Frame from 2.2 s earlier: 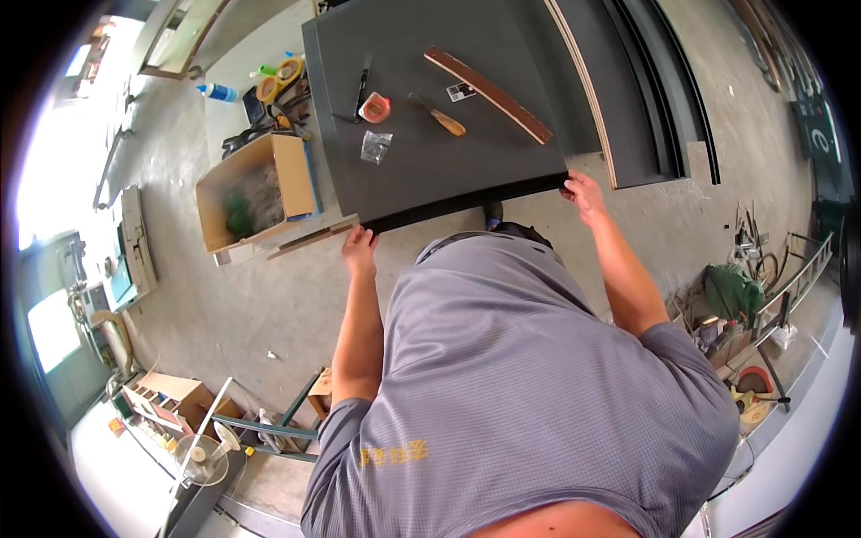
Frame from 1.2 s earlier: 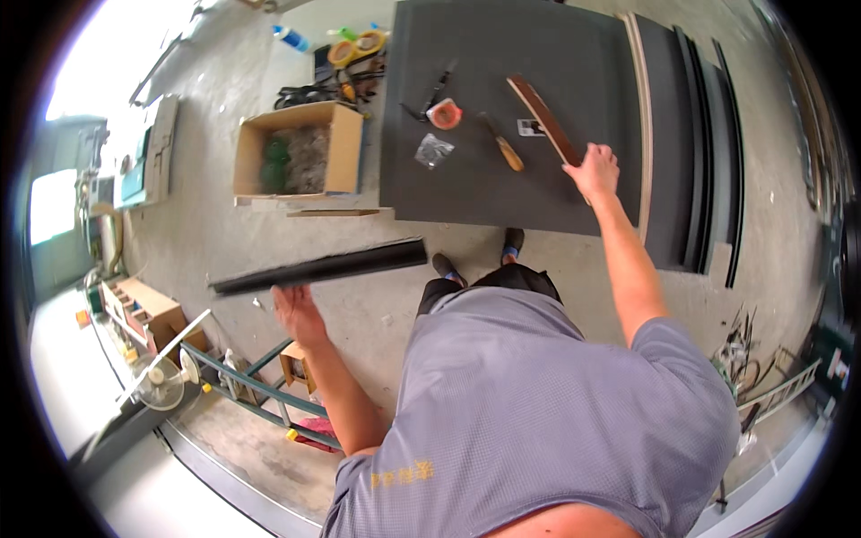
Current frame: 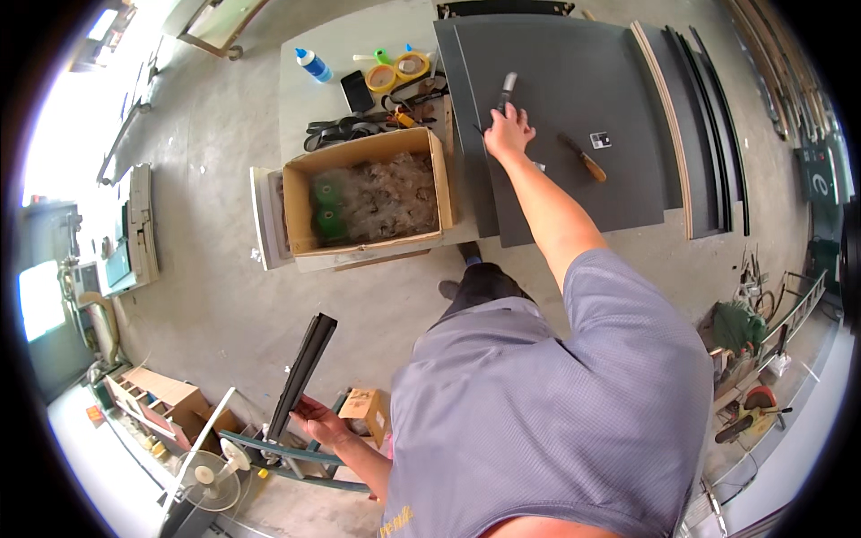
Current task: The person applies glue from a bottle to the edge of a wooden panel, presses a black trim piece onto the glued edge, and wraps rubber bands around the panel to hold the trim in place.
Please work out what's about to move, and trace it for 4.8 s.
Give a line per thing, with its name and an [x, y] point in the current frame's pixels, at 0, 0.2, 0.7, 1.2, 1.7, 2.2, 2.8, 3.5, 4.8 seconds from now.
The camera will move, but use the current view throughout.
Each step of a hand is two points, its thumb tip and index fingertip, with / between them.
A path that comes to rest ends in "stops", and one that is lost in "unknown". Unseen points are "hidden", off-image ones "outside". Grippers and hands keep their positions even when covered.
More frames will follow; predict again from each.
long black trim piece: [301, 374] [291, 353] [281, 319] [257, 325] [168, 326] [103, 243] [170, 80] [357, 51] [323, 53]
slim black utility knife: [506, 91] [473, 101] hidden hidden hidden hidden hidden hidden hidden
wooden-handled chisel: [585, 160] [585, 160] [584, 156] [484, 176] hidden hidden hidden hidden hidden
left hand: [292, 413]/[287, 398] [280, 391]/[274, 376] [264, 358]/[259, 341] [240, 352]/[241, 341] [158, 348]/[160, 337] [115, 246]/[115, 241] [168, 90]/[175, 83] [244, 3]/outside [493, 0]/[524, 8]
right hand: [493, 131]/[495, 113] [464, 135]/[466, 116] [579, 156]/[590, 137] [486, 174]/[496, 175] [246, 251]/[238, 222] [155, 218]/[148, 209] [179, 102]/[181, 100] [320, 79]/[324, 82] [494, 7]/[504, 22]

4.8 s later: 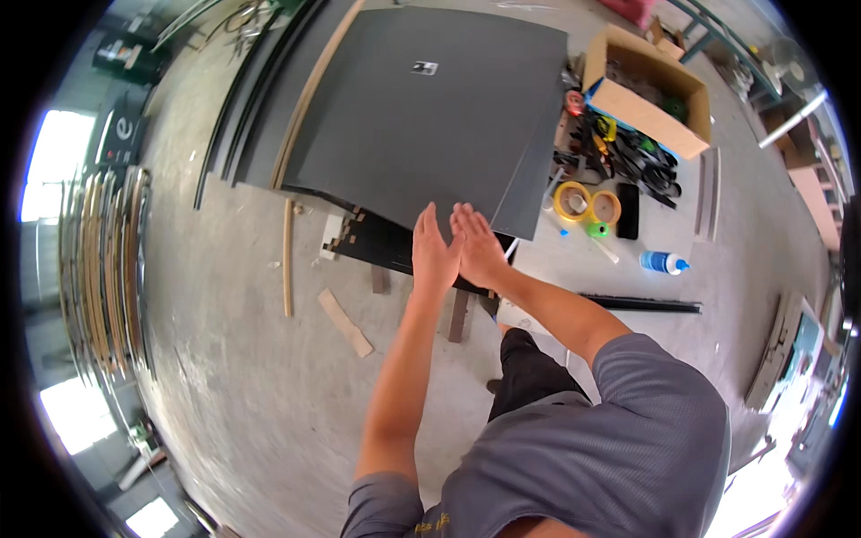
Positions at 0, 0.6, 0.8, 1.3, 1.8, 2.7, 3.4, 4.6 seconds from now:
dark gray wooden panel with label: [417, 114] [432, 124] [419, 119] [319, 222] [372, 221] [616, 374] [602, 390] [659, 285]
left hand: [461, 235]/[430, 206] [452, 261]/[452, 203] [404, 289]/[406, 203] [291, 467]/[258, 369] [265, 474]/[254, 431] [562, 399]/[602, 363] [624, 460]/[642, 429] [631, 376]/[606, 358]
right hand: [451, 249]/[456, 215] [502, 272]/[495, 272] [479, 231]/[467, 238] [430, 261]/[403, 274] [645, 338]/[618, 304] [738, 354]/[725, 348] [635, 268]/[633, 242] unknown

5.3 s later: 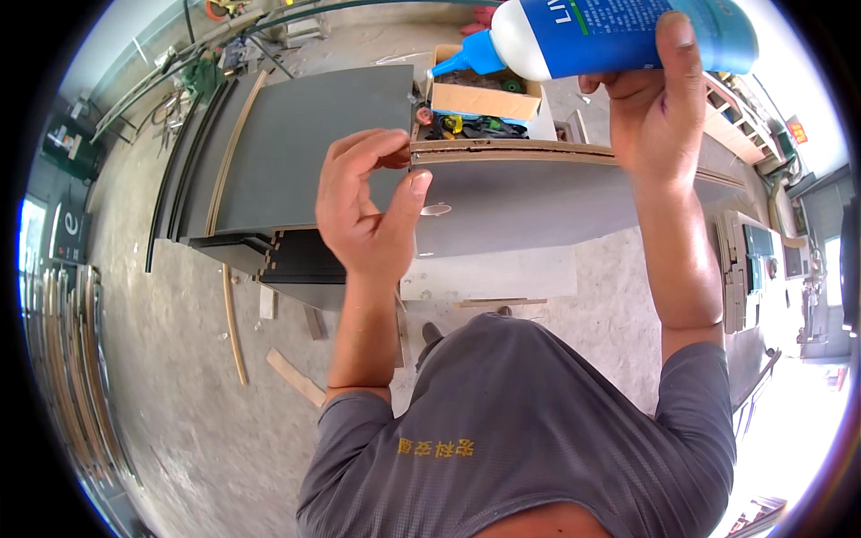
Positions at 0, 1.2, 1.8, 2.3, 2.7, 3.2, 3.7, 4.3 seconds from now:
dark gray wooden panel with label: [525, 202] [524, 200] [534, 200] [538, 202] [536, 202] [541, 204] [545, 223] [540, 238]
blue glue bottle: [612, 34] [536, 63] [472, 75] [482, 76] [554, 82] [609, 97] [678, 152] [699, 192]
left hand: [430, 162]/[400, 133] [470, 181]/[458, 164] [477, 182]/[466, 166] [474, 181]/[462, 164] [471, 181]/[459, 160] [463, 182]/[452, 163] [465, 223]/[453, 200] [470, 246]/[451, 213]
right hand: [697, 27]/outside [574, 41]/outside [442, 41]/outside [490, 27]/outside [576, 38]/outside [596, 78]/outside [634, 189]/[651, 41] [685, 234]/[717, 93]

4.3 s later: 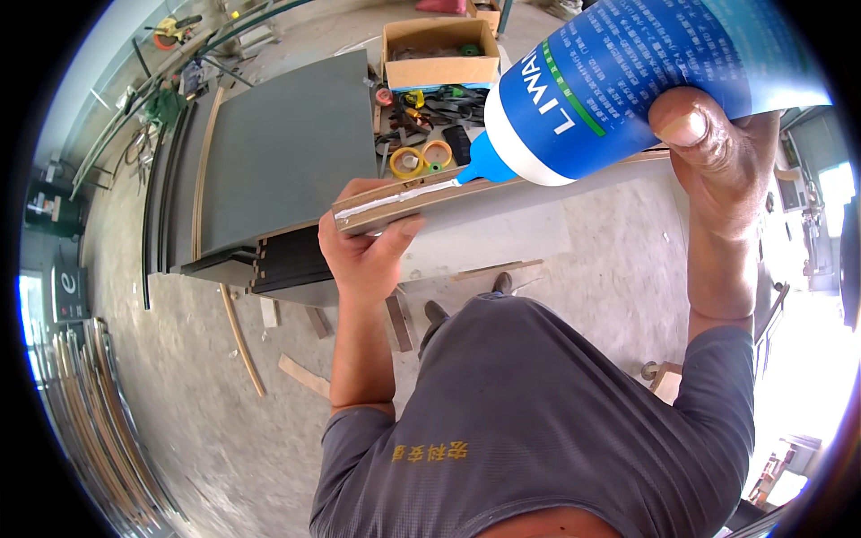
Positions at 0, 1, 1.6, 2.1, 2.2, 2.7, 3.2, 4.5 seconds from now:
dark gray wooden panel with label: [498, 198] [509, 200] [514, 190] [521, 183] [519, 182] [524, 178] [525, 179] [534, 171]
blue glue bottle: [632, 81] [707, 103] [724, 108] [748, 107] [748, 107] [753, 108] [754, 108] [766, 116]
left hand: [422, 219]/[397, 188] [408, 224]/[383, 194] [391, 223]/[373, 193] [377, 217]/[362, 191] [374, 216]/[359, 190] [368, 214]/[356, 188] [354, 210]/[347, 190] [334, 215]/[327, 190]
right hand: [640, 156]/outside [709, 158]/[713, 60] [751, 140]/[745, 89] [762, 107]/[749, 63] [756, 97]/[748, 65] [766, 101]/[758, 76] [764, 102]/[755, 78] [773, 107]/[768, 95]

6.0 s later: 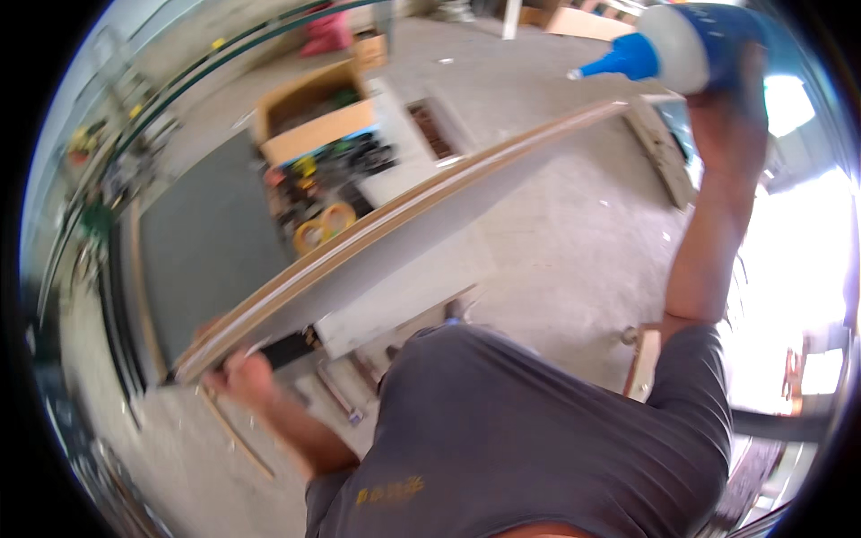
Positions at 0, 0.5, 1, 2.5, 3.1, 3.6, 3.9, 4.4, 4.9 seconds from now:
long black trim piece: hidden hidden hidden hidden [429, 238] [429, 238] [422, 243] [458, 202] outside
dark gray wooden panel with label: [397, 235] [326, 299] [329, 305] [367, 260] [468, 288] [456, 306] [457, 308] [448, 274] [362, 219]
blue glue bottle: [693, 48] [216, 199] [212, 236] [748, 114] [481, 151] [417, 166] stops
left hand: [236, 343]/[219, 331] [273, 327]/[258, 313] [288, 329]/[260, 310] [255, 336]/[238, 319] [202, 394]/[212, 371] [199, 366]/[211, 355] [198, 372]/[207, 359] [209, 367]/[216, 341] [178, 326]/[158, 299]
right hand: [751, 54]/[725, 27] [111, 406]/[77, 162] [97, 406]/[88, 178] [772, 128]/[742, 92] [477, 140]/[469, 151] [420, 163]/[415, 182] [451, 223]/[445, 228] [482, 202]/[467, 195] [609, 13]/outside

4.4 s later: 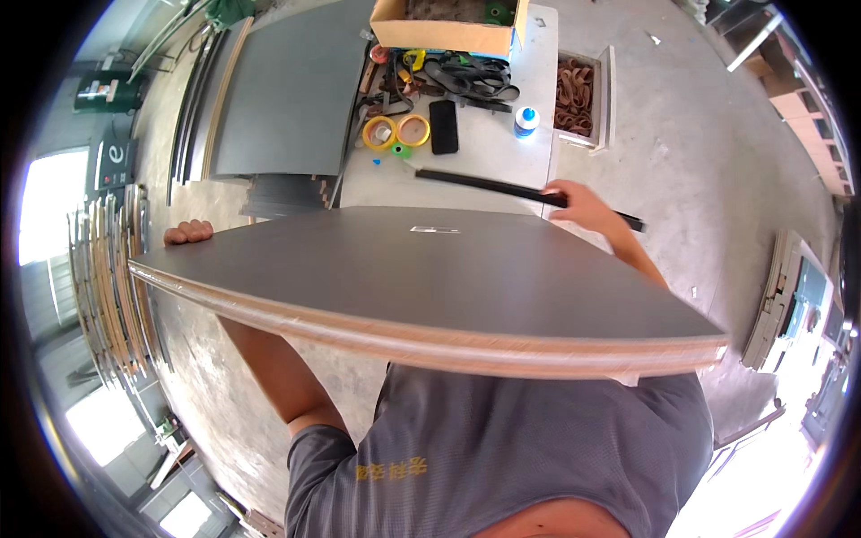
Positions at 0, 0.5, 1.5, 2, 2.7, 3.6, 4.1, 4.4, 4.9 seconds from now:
long black trim piece: [531, 195] hidden [148, 201] [156, 202] [186, 217] [248, 304] [211, 126] [181, 126] [232, 207]
dark gray wooden panel with label: [430, 276] [318, 208] [251, 237] [254, 235] [257, 265] [445, 249] [471, 202] [438, 200] [489, 182]
brown rubber band: hidden hidden hidden hidden hidden hidden hidden [563, 117] [608, 88]
left hand: [172, 258]/[184, 240] [158, 223]/[151, 194] [160, 208]/[147, 195] [161, 206]/[149, 196] [151, 211]/[150, 204] [291, 295]/[287, 229] outside/[254, 125] outside/[203, 109] [334, 95]/[296, 30]

